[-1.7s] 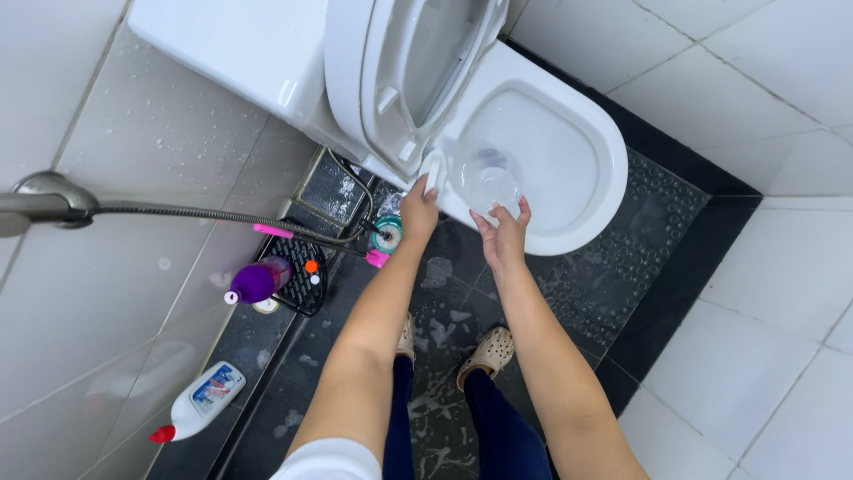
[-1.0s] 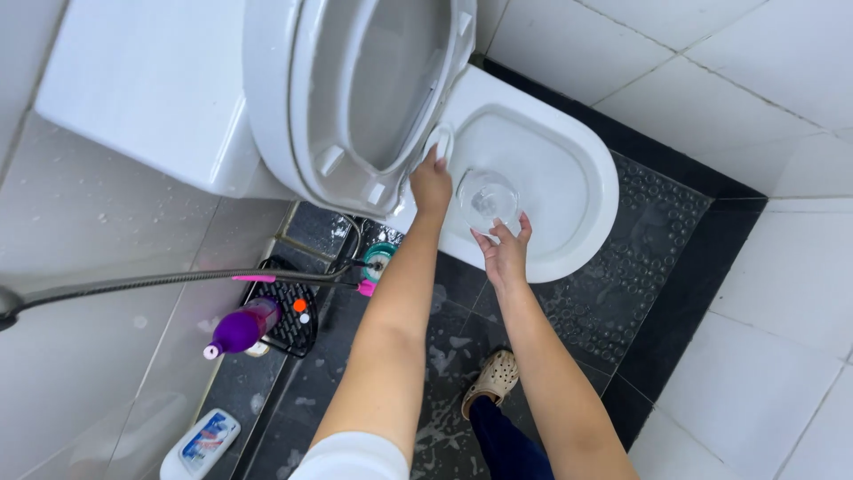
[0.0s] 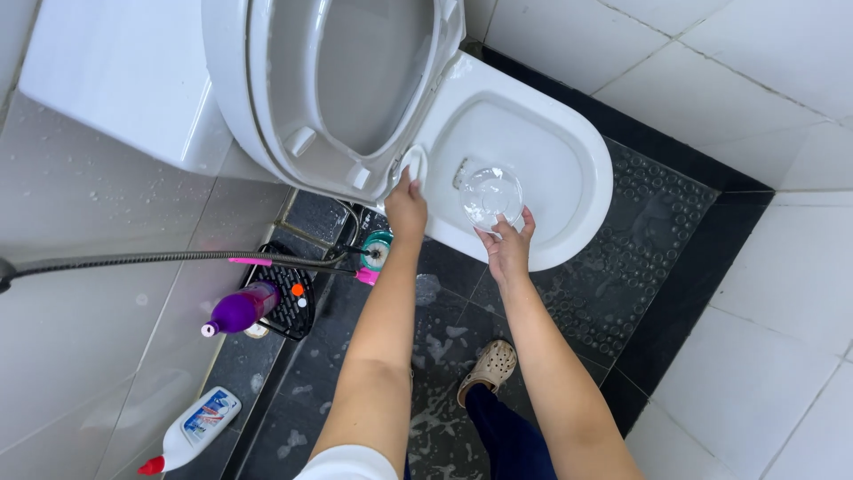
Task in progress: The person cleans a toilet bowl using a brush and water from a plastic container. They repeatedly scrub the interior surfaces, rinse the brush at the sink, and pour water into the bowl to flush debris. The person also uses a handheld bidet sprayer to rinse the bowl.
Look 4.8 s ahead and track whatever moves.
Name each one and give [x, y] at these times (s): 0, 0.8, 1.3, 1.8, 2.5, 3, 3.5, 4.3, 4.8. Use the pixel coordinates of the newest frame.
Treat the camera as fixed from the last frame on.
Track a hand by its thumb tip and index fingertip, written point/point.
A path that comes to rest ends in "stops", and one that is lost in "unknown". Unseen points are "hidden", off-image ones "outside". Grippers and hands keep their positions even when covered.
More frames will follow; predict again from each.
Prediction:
white scrub brush: [413, 167] [534, 251] [577, 243] [612, 229] [617, 185] [575, 131] [477, 93] [458, 111] [463, 61]
clear plastic container: [490, 196] [575, 273] [640, 281] [657, 269] [677, 218] [624, 146] [571, 112] [519, 93] outside
left hand: [414, 185]/[409, 169] [529, 265]/[526, 248] [579, 256]/[572, 240] [600, 239]/[602, 226] [618, 202]/[620, 187] [575, 149]/[579, 131] [483, 109]/[475, 92] [470, 134]/[462, 121] [488, 81]/[476, 67]
right hand: [496, 221]/[522, 207] [580, 300]/[607, 282] [645, 306]/[671, 295] [661, 295]/[685, 284] [675, 247]/[705, 234] [626, 173]/[657, 160] [574, 137]/[606, 122] [525, 119]/[560, 97] outside

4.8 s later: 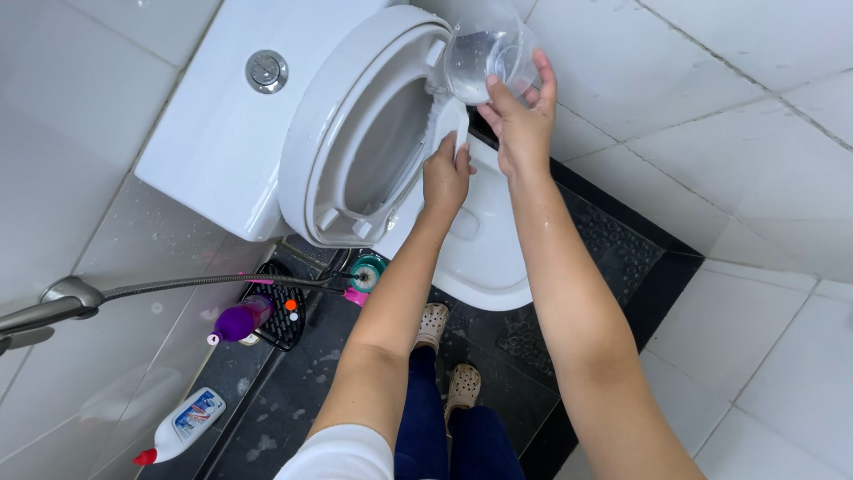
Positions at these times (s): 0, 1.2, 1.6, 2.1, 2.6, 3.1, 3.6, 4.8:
white scrub brush: [449, 127] [442, 154] [405, 207] [348, 234] [358, 216] [358, 195] [378, 179] outside
clear plastic container: [489, 60] [489, 135] [452, 182] [364, 220] [334, 219] [379, 202] [390, 202] outside
left hand: [466, 145]/[458, 131] [454, 169]/[449, 157] [421, 219]/[417, 206] [373, 248]/[365, 234] [381, 225]/[373, 212] [374, 203]/[366, 195] [387, 193]/[381, 179] outside
right hand: [493, 81]/[539, 52] [490, 153]/[527, 123] [456, 188]/[488, 150] [394, 209]/[422, 155] [389, 198]/[420, 137] [415, 200]/[448, 147] [422, 209]/[456, 156] outside

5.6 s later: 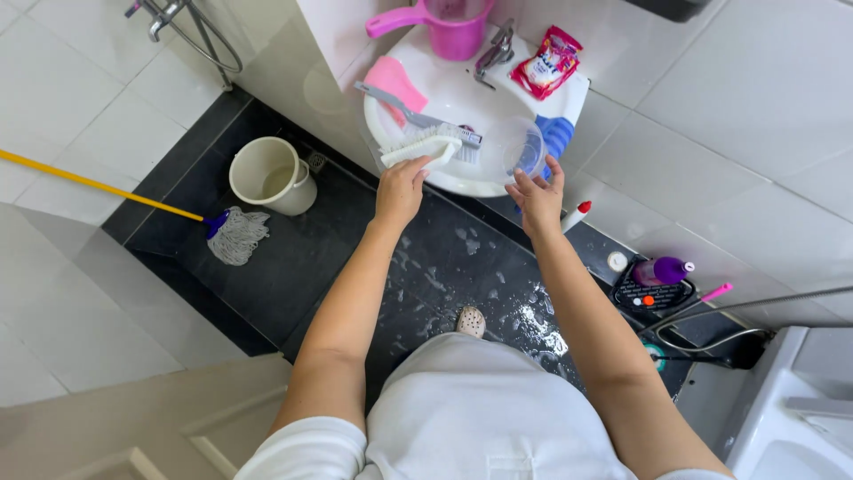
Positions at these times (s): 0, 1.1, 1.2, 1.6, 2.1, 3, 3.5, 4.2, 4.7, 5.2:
white scrub brush: [421, 149] outside outside outside outside stops
clear plastic container: [514, 149] outside stops
chrome faucet lever: [505, 35] [505, 35] [505, 35] outside outside stops
left hand: [427, 171]/[429, 158] [444, 129]/[456, 134] [442, 125]/[450, 132] [443, 124]/[445, 127] [493, 91]/[494, 98] [473, 80]/[484, 83] [480, 79]/[487, 79] [467, 68]/[470, 62] [464, 92]/[478, 93] [447, 69]/[453, 63]
right hand: [518, 173]/[547, 157] [511, 126]/[517, 135] [514, 126]/[520, 135] [494, 18]/[496, 7] [520, 90]/[514, 92] [504, 97]/[495, 91] [508, 94]/[500, 89] [525, 76]/[520, 71] [503, 92]/[502, 86] [477, 79]/[482, 66]

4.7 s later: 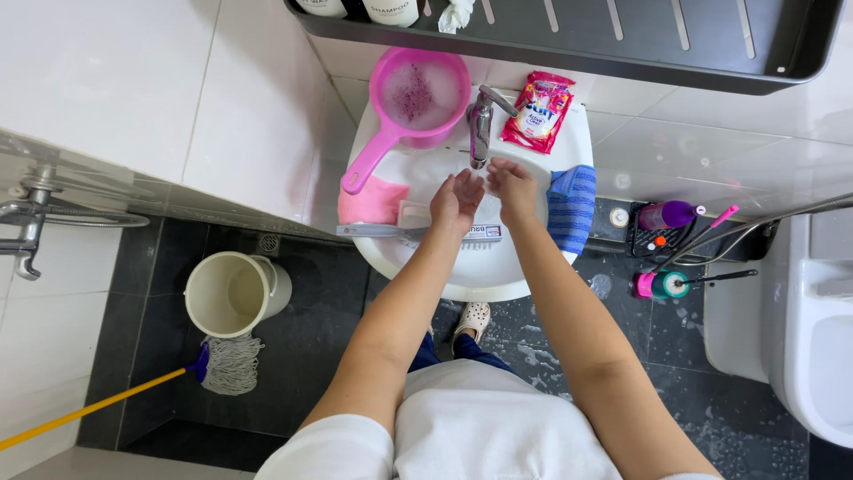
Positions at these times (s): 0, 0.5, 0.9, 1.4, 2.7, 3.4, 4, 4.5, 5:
chrome faucet lever: [500, 100] [500, 100] [500, 100] [500, 100] [522, 97] [496, 91] [496, 91] [503, 100] [510, 113]
left hand: [451, 176]/[466, 172] [428, 164]/[429, 152] [454, 178]/[450, 169] [469, 173]/[484, 165] [499, 182]/[501, 174] [454, 174]/[454, 166] [466, 173]/[468, 173] [462, 184]/[461, 174] [435, 218]/[429, 209]
right hand: [498, 169]/[494, 161] [469, 168]/[467, 150] [490, 167]/[487, 161] [508, 174]/[496, 172] [531, 121]/[536, 105] [475, 177]/[475, 176] [501, 150]/[499, 145] [520, 129]/[520, 99] [519, 138]/[516, 117]

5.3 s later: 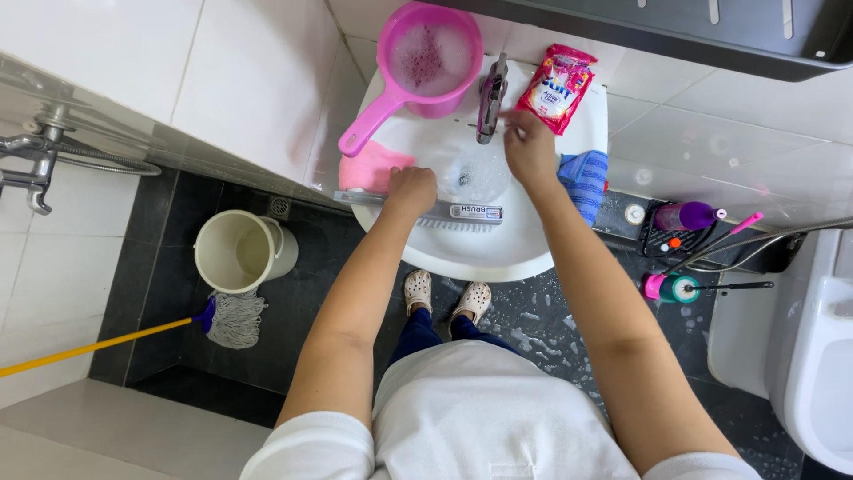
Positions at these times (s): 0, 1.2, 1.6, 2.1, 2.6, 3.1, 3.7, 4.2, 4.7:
white scrub brush: hidden [500, 179] [571, 200] [722, 365] outside outside outside outside outside
clear plastic container: [477, 173] [545, 196] [569, 226] [649, 349] [701, 440] outside outside outside [843, 405]
left hand: [430, 196]/[427, 193] [494, 173]/[494, 169] [554, 206]/[561, 200] [659, 354]/[658, 348] [769, 467]/[771, 463] outside outside outside [827, 362]/[820, 361]
right hand: [507, 140]/[501, 120] [555, 219]/[571, 202] [565, 251]/[587, 241] [633, 372]/[661, 370] [697, 471]/[714, 470] outside outside outside outside

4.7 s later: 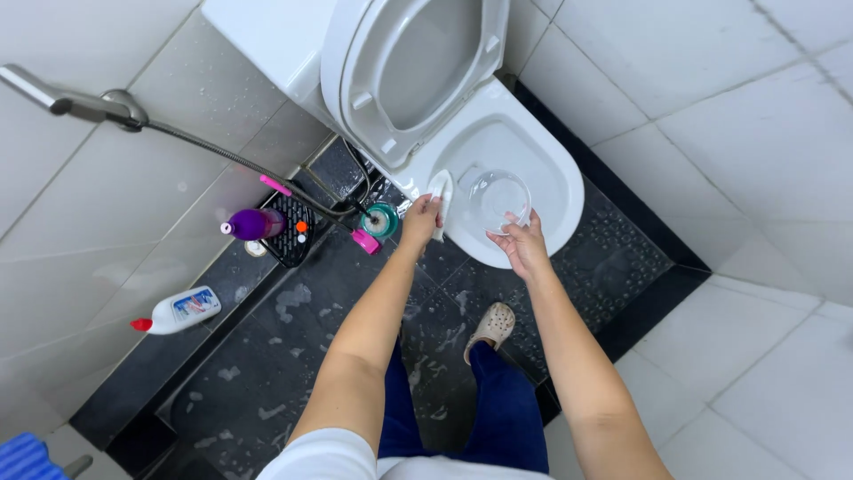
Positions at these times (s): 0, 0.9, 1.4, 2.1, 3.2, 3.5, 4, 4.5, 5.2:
white scrub brush: [440, 199] [464, 141] [483, 127] [539, 172] [528, 236] [488, 188] [527, 262] [518, 261] [470, 213]
clear plastic container: [500, 201] [504, 171] [529, 172] [588, 201] [571, 240] [568, 244] [575, 246] [557, 260] [516, 224]
left hand: [439, 201]/[442, 200] [464, 146]/[463, 143] [483, 134]/[482, 131] [536, 180]/[532, 174] [527, 240]/[522, 238] [491, 197]/[496, 200] [536, 249]/[524, 258] [519, 264]/[514, 265] [478, 232]/[476, 227]
right hand: [505, 230]/[525, 207] [502, 185]/[516, 182] [527, 186]/[542, 185] [586, 214]/[600, 211] [566, 252]/[572, 247] [562, 258]/[572, 251] [570, 261]/[581, 251] [556, 275]/[572, 266] [512, 236]/[537, 228]

